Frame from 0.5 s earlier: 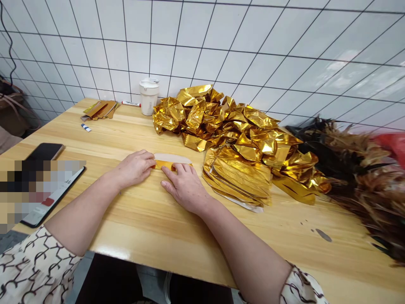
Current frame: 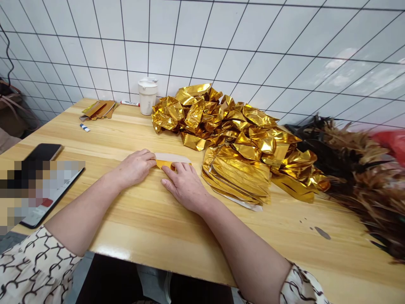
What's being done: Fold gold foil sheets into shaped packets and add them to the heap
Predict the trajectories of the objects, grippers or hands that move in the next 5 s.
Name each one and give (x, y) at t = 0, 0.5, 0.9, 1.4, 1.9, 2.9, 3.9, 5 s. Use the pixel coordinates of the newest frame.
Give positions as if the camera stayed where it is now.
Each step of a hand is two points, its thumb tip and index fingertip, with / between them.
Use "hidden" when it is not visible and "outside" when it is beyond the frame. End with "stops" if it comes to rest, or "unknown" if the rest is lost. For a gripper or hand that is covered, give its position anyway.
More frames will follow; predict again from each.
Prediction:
left hand: (148, 164)/(158, 166) (150, 163)/(157, 168) (151, 159)/(158, 159) (155, 162)/(155, 158) (147, 157)/(149, 152) (156, 167)/(155, 171) (154, 166)/(155, 169) (156, 170)/(162, 170)
right hand: (160, 178)/(161, 168) (159, 181)/(160, 173) (158, 184)/(159, 171) (156, 187)/(156, 169) (156, 186)/(156, 170) (157, 186)/(158, 171) (186, 175)/(184, 175) (184, 168)/(182, 172)

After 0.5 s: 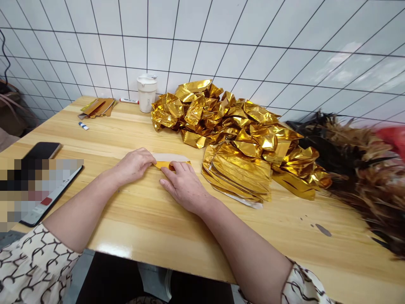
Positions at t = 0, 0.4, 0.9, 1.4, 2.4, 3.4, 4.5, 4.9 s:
left hand: (150, 161)/(157, 166) (150, 158)/(157, 157) (155, 160)/(155, 156) (147, 155)/(149, 150) (156, 165)/(155, 169) (153, 164)/(154, 168) (156, 168)/(162, 168) (166, 180)/(171, 173)
right hand: (159, 179)/(160, 171) (158, 182)/(159, 169) (156, 185)/(156, 167) (156, 184)/(156, 168) (157, 184)/(158, 169) (187, 173)/(184, 173) (184, 166)/(182, 170) (185, 172)/(180, 177)

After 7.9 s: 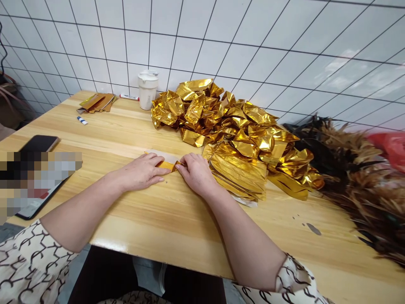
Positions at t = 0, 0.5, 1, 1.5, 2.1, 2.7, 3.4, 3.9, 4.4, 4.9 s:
left hand: (164, 179)/(170, 173) (164, 181)/(176, 170) (164, 184)/(171, 172) (163, 183)/(170, 174) (164, 183)/(173, 175) (163, 183)/(171, 174) (147, 159)/(155, 161) (153, 163)/(154, 170) (154, 165)/(155, 168) (157, 161)/(156, 165)
right hand: (176, 164)/(178, 166) (174, 165)/(174, 163) (177, 163)/(173, 164) (177, 164)/(173, 163) (179, 164)/(174, 161) (175, 166)/(172, 165) (176, 165)/(173, 166) (173, 176)/(171, 175) (172, 174)/(171, 171) (173, 166)/(172, 169)

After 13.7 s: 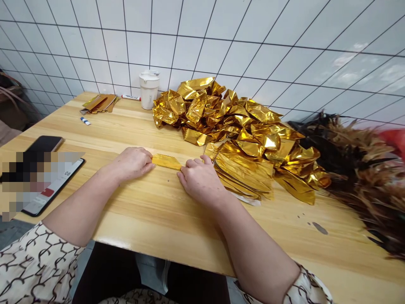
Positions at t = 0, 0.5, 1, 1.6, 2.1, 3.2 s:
left hand: (153, 164)/(148, 168) (169, 180)/(170, 167) (173, 180)/(172, 164) (171, 178)/(172, 165) (168, 175)/(164, 165) (163, 168)/(158, 165)
right hand: (177, 172)/(183, 175) (175, 171)/(178, 168) (165, 171)/(171, 158) (165, 170)/(169, 157) (165, 169)/(171, 160) (172, 165)/(174, 160)

